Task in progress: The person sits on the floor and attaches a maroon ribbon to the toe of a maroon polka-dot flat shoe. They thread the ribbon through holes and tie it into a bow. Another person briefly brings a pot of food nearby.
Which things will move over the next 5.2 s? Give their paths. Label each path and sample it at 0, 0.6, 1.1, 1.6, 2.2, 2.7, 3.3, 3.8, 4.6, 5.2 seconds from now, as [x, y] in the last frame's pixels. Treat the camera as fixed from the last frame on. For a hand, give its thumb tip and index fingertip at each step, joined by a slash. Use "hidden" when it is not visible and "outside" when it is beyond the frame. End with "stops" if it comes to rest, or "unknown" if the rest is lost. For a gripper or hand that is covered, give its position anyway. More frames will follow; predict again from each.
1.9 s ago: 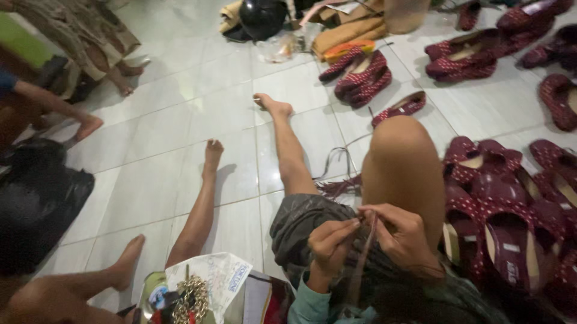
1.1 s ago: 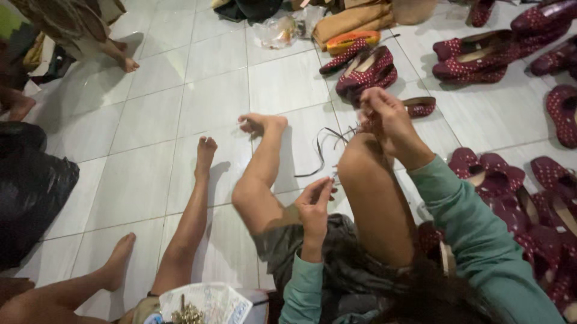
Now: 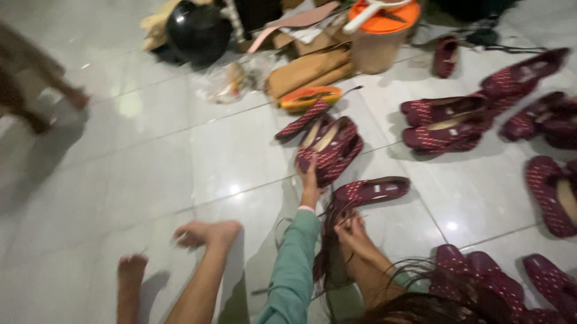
maroon polka-dot flat shoe: [332, 148] [289, 184] [327, 255] [325, 239] [311, 235] [250, 238] [447, 246] [392, 233] [370, 249] [369, 251]
maroon polka-dot flat shoe: [341, 162] [289, 193] [283, 222] [316, 215] [294, 197] hidden hidden hidden hidden hidden
thin maroon ribbon: [347, 225] [309, 237] [335, 214] [405, 147] [431, 156] [422, 203] hidden hidden [397, 203] [398, 207]
left hand: [311, 155]/[299, 160] [272, 197]/[261, 192] [273, 241]/[274, 226] [303, 180]/[301, 174] [209, 179]/[209, 179] [206, 179]/[206, 169] [366, 252]/[359, 223] [358, 228]/[356, 199] [367, 234]/[364, 223] [364, 228]/[365, 225]
right hand: [332, 201]/[337, 203] [289, 239]/[295, 237] [329, 204]/[333, 206] [385, 145]/[394, 151] [423, 162]/[407, 159] [451, 195]/[421, 194] [406, 197]/[391, 182] [389, 208]/[381, 191] [402, 201]/[392, 201] [394, 205]/[387, 210]

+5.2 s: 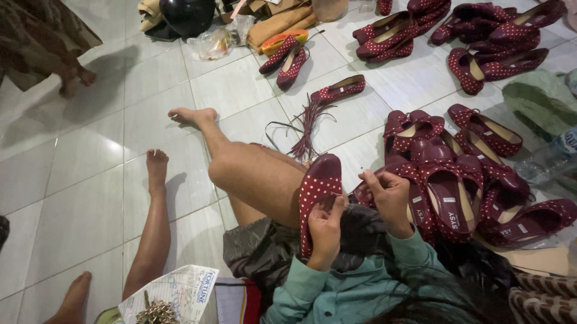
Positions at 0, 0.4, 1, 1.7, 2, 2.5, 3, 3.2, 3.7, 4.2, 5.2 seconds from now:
thin maroon ribbon: [371, 175] [352, 186] [358, 177] [368, 168] [367, 169] [366, 168] [368, 169] [369, 166] [369, 162] [366, 164] [355, 161]
left hand: [340, 198]/[341, 195] [330, 192]/[331, 189] [337, 200]/[340, 190] [337, 192]/[339, 183] [338, 192]/[339, 183] [336, 192]/[338, 185] [337, 191]/[343, 191] [339, 192]/[343, 189] [337, 197]/[340, 188] [334, 192]/[334, 185] [333, 191]/[333, 181]
right hand: [368, 172]/[362, 178] [351, 190]/[348, 181] [344, 186]/[347, 182] [345, 182]/[351, 179] [343, 184]/[351, 182] [339, 187]/[349, 184] [340, 186]/[348, 182] [341, 186]/[350, 180] [343, 183]/[352, 179] [340, 183]/[347, 179] [342, 178]/[342, 177]

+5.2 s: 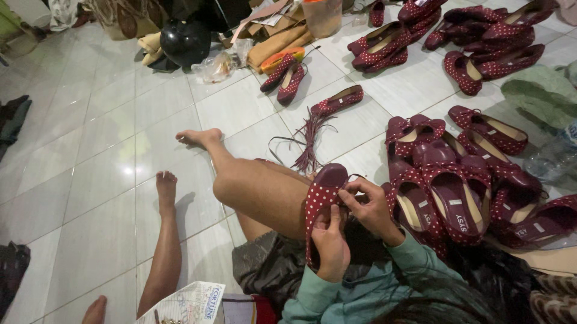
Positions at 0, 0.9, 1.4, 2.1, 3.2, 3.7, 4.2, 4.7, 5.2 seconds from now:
maroon polka-dot flat shoe: [323, 207] [321, 207] [317, 203] [314, 201] [310, 226] [311, 231] [330, 235] [330, 240] [336, 242]
thin maroon ribbon: [353, 176] [356, 176] [353, 172] [351, 170] [340, 163] [342, 166] [341, 151] [360, 162] [338, 160]
left hand: [334, 207]/[334, 196] [332, 207]/[333, 197] [323, 202]/[332, 196] [321, 199]/[327, 196] [318, 194]/[315, 184] [313, 213]/[318, 209] [320, 211]/[321, 207] [328, 216]/[329, 212] [328, 223]/[338, 215]
right hand: [342, 194]/[342, 193] [339, 198]/[347, 190] [337, 200]/[339, 193] [331, 200]/[334, 196] [325, 186]/[325, 188] [341, 177]/[332, 183] [326, 170]/[317, 167] [332, 182]/[331, 166] [338, 187]/[335, 167]

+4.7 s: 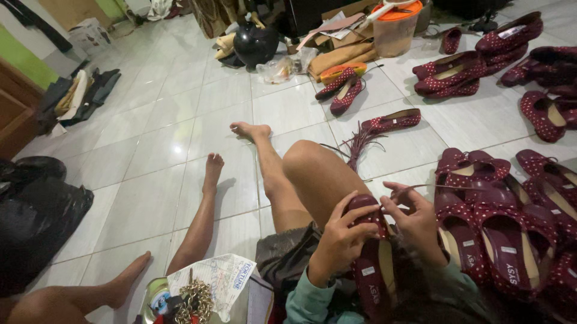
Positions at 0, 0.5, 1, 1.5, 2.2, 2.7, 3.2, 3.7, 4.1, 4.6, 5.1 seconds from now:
maroon polka-dot flat shoe: [371, 257] [376, 261] [380, 268] [381, 272] stops
thin maroon ribbon: [417, 187] [393, 180] [426, 177] [424, 235] [396, 213] [409, 219] [445, 273] [432, 273] [430, 275] [425, 231] [407, 233]
left hand: [373, 233]/[376, 228] [372, 240]/[385, 234] [380, 244]/[384, 239] [381, 239]/[381, 235] [384, 260]/[383, 253] [378, 237]/[381, 234] [381, 233]/[386, 228] [389, 237]/[390, 230] [389, 233]/[388, 227] [394, 230]/[389, 225] [395, 221]/[387, 219]
right hand: [383, 200]/[385, 185] [388, 207]/[388, 187] [415, 190]/[404, 189] [476, 223]/[448, 225] [415, 236]/[402, 230] [436, 237]/[422, 229] [479, 295]/[461, 287] [440, 294]/[424, 291] [437, 316]/[431, 316] [413, 256]/[416, 246] [395, 243]/[401, 237]

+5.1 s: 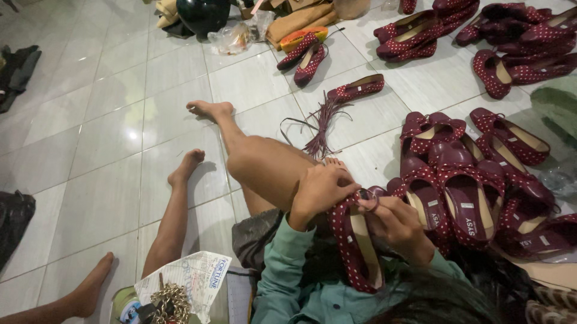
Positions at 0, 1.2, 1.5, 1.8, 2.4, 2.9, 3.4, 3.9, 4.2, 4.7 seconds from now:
thin maroon ribbon: [371, 196] [367, 187] [368, 184] [367, 186] [370, 184] [367, 188] [365, 187] [365, 185] [363, 189] [363, 190]
right hand: [361, 208]/[366, 202] [368, 202]/[363, 190] [366, 203]/[370, 201] [357, 201]/[355, 190] [357, 199]/[353, 193] [351, 203]/[348, 193] [354, 202]/[349, 193] [344, 201]/[347, 192] [348, 206]/[347, 198] [347, 206]/[341, 201]

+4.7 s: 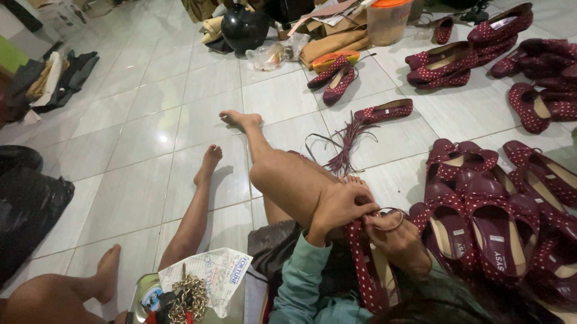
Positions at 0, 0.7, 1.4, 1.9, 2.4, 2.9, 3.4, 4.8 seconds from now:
maroon polka-dot flat shoe: [370, 257] [371, 258] [371, 257] [369, 258] [371, 260] [365, 264] [358, 265] [358, 267]
thin maroon ribbon: [390, 213] [392, 213] [391, 216] [392, 216] [393, 219] [401, 214] [390, 213] [376, 224]
left hand: [378, 207]/[371, 205] [377, 208]/[373, 206] [377, 209]/[372, 207] [373, 209]/[370, 206] [378, 210]/[373, 208] [364, 215]/[359, 211] [357, 220]/[355, 211] [356, 221]/[354, 215]
right hand: [372, 227]/[367, 221] [368, 222]/[371, 217] [367, 227]/[369, 223] [366, 222]/[369, 215] [371, 232]/[369, 229] [379, 230]/[386, 223] [370, 228]/[377, 219] [351, 231]/[360, 226]

